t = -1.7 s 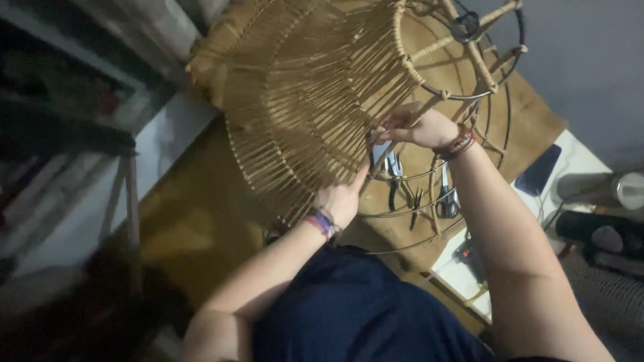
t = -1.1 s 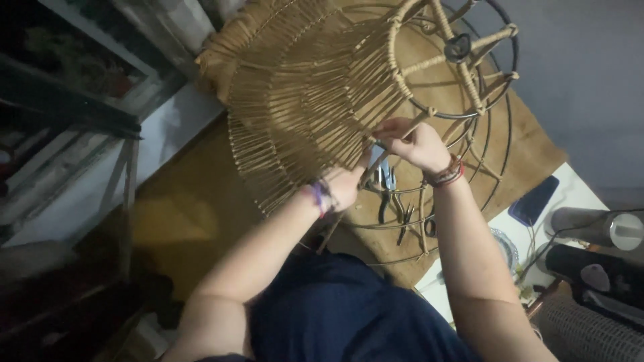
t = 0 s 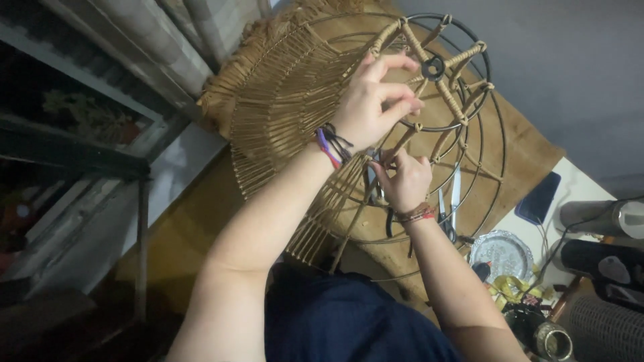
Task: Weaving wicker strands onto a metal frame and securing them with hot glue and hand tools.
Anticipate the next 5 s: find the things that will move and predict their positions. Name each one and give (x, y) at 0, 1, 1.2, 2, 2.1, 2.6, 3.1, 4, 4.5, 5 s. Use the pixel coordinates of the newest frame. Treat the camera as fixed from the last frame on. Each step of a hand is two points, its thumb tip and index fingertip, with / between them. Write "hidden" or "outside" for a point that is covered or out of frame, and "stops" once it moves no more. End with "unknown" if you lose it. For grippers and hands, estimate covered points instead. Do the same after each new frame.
long tan wicker strand: (387, 151) (393, 162) (364, 186) (319, 253) (326, 226) (346, 225) (361, 219) (338, 265) (326, 264) (295, 281)
left hand: (419, 102)/(413, 109) (385, 179)/(389, 194) (342, 215)/(338, 221) (340, 218)/(339, 240) (341, 217)/(336, 201) (338, 211)/(343, 219) (335, 222)/(332, 210) (334, 228)/(327, 224) (341, 218)/(342, 225) (334, 213)/(348, 223)
right hand: (369, 160)/(387, 163) (372, 173)/(392, 162) (369, 168)/(383, 154) (300, 279)/(306, 276) (292, 241)/(310, 216) (371, 224)/(355, 223) (391, 223)/(368, 219) (385, 223)/(373, 196) (333, 264)/(332, 255) (320, 283)/(324, 287)

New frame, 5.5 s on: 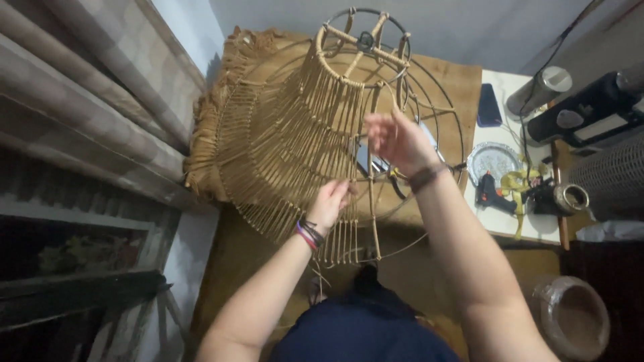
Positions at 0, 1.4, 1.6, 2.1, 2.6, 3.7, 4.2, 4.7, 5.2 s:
long tan wicker strand: (360, 173) (376, 177) (367, 218) (361, 232) (361, 223) (361, 233) (361, 234) (352, 278) (365, 130)
left hand: (347, 182)/(355, 185) (360, 192)/(356, 197) (357, 180)/(377, 198) (353, 185)/(363, 204) (351, 189)/(343, 194) (352, 183)/(356, 206) (356, 184)/(351, 209) (341, 184)/(342, 159) (352, 188)/(363, 149)
right hand: (396, 106)/(368, 117) (419, 153)/(397, 131) (375, 237)/(374, 239) (374, 242)/(368, 246) (384, 208)/(386, 220) (385, 253)/(389, 256) (373, 239)/(372, 237) (377, 275)/(391, 269) (412, 99)/(395, 90)

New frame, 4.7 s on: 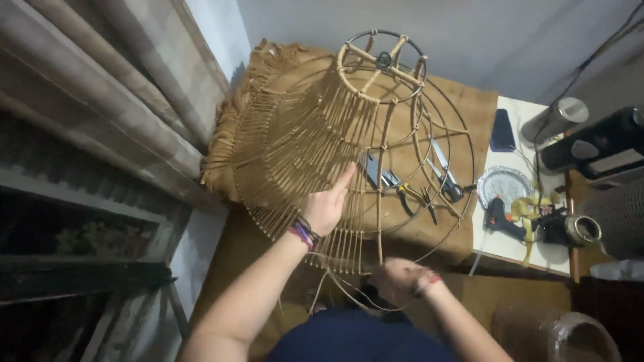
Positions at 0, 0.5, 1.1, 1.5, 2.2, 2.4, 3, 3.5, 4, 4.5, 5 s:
long tan wicker strand: (352, 282) (376, 139) (378, 127) (384, 90) (379, 146) (384, 151) (381, 219) (380, 222) (378, 227) (369, 229) (381, 200)
left hand: (349, 189)/(352, 164) (359, 193)/(373, 157) (374, 148)/(376, 147) (390, 87)/(382, 90) (381, 188)/(376, 197) (384, 203)/(382, 202) (378, 181)/(395, 187) (375, 177)/(389, 192) (374, 184)/(386, 199) (377, 193)/(379, 196) (381, 201)/(377, 197)
right hand: (377, 281)/(392, 277) (424, 111)/(408, 102) (387, 121)/(378, 114) (402, 77)/(381, 76) (391, 122)/(387, 122) (401, 116)/(395, 122) (406, 256)/(408, 253) (394, 252)/(398, 259) (389, 211)/(384, 194) (378, 234)/(381, 240) (389, 208)/(392, 210)

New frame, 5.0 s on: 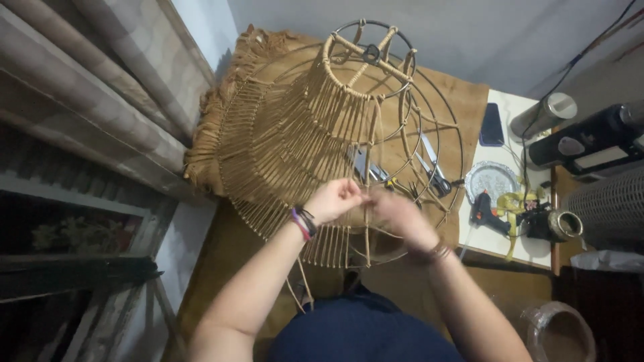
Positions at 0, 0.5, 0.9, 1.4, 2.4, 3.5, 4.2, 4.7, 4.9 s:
long tan wicker strand: (362, 201) (360, 188) (362, 196) (363, 184) (346, 226) (355, 229) (368, 236) (374, 230) (373, 232)
left hand: (363, 202)/(360, 198) (359, 209)/(344, 191) (361, 203)/(352, 196) (346, 208)/(344, 193) (350, 187)/(354, 194) (362, 198)/(346, 202) (352, 184)/(359, 197) (352, 181)/(355, 199) (347, 184)/(343, 190)
right hand: (370, 210)/(373, 212) (403, 182)/(379, 169) (372, 182)/(366, 192) (388, 166)/(372, 157) (369, 209)/(364, 202) (378, 205)/(374, 190) (370, 231)/(370, 235) (369, 246)/(377, 247) (375, 189)/(364, 183)

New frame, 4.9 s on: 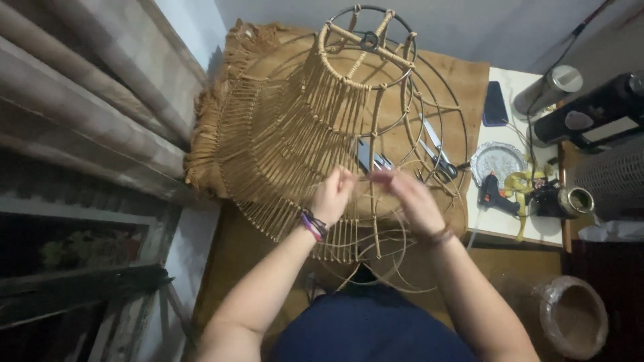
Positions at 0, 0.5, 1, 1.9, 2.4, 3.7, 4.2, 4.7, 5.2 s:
long tan wicker strand: (382, 226) (384, 236) (386, 216) (385, 217) (391, 214) (370, 194) (377, 228) (375, 214) (386, 191)
left hand: (352, 179)/(349, 185) (332, 189)/(334, 171) (363, 175)/(364, 174) (368, 172)/(367, 176) (373, 168)/(377, 170) (365, 200)/(364, 209) (368, 200)/(363, 206) (353, 198)/(344, 193) (352, 185)/(359, 199)
right hand: (381, 182)/(370, 177) (382, 142)/(385, 115) (362, 142)/(371, 133) (357, 140)/(370, 135) (369, 144)/(362, 133) (376, 111)/(377, 107) (357, 141)/(357, 147) (379, 240)/(376, 242) (392, 209)/(390, 202)

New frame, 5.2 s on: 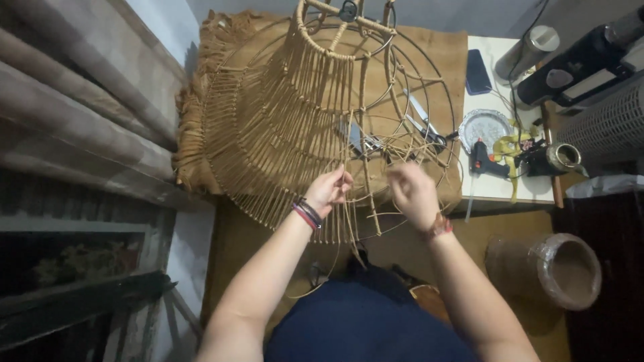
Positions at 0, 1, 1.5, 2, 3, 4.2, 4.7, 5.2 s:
long tan wicker strand: (377, 166) (396, 216) (368, 232) (371, 215) (392, 179) (377, 193) (375, 190) (379, 207)
left hand: (343, 164)/(352, 178) (342, 166)/(346, 179) (343, 168)/(345, 179) (356, 179)/(354, 186) (360, 172)/(362, 182) (359, 174)/(364, 179) (353, 170)/(362, 190) (345, 173)/(352, 190)
right hand: (386, 183)/(383, 176) (450, 234)/(454, 229) (431, 249)/(421, 235) (373, 79)/(374, 96) (397, 112)/(394, 138) (383, 216)/(381, 215) (357, 164)/(368, 163) (401, 182)/(404, 181)

